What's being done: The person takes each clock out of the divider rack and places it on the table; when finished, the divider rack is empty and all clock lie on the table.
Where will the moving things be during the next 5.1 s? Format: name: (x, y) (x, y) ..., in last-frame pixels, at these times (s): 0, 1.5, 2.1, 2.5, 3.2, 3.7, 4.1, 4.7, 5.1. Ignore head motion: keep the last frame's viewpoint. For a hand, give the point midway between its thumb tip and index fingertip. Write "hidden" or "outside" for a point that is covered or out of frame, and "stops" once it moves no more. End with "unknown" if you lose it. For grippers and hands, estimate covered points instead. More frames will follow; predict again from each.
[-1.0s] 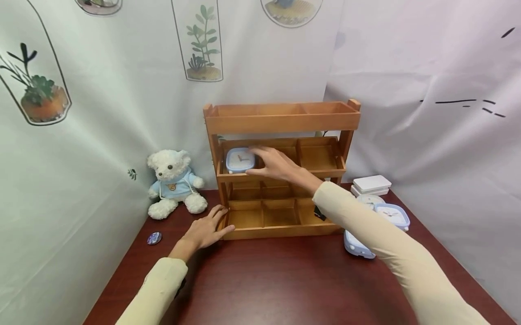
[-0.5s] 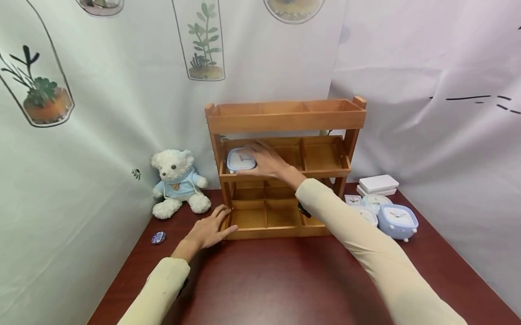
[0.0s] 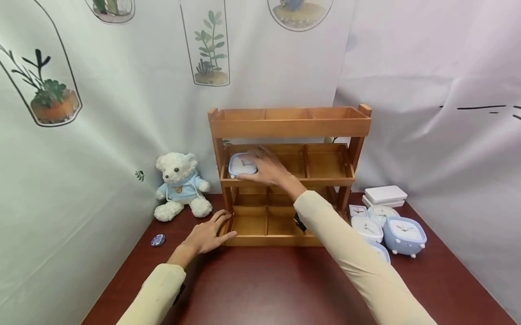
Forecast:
light blue square alarm clock: (243, 165) (243, 166) (243, 165) (246, 167) (259, 173) (274, 180) (298, 188) (369, 209) (405, 241)
right hand: (234, 167) (234, 168) (236, 165) (238, 167) (252, 177) (270, 183) (294, 192) (365, 214) (402, 246)

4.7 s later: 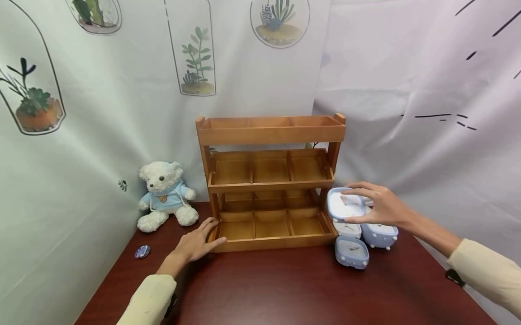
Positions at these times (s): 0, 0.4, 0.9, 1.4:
light blue square alarm clock: (347, 205) (378, 232) (392, 262) (389, 264)
right hand: (344, 210) (376, 236) (390, 268) (387, 270)

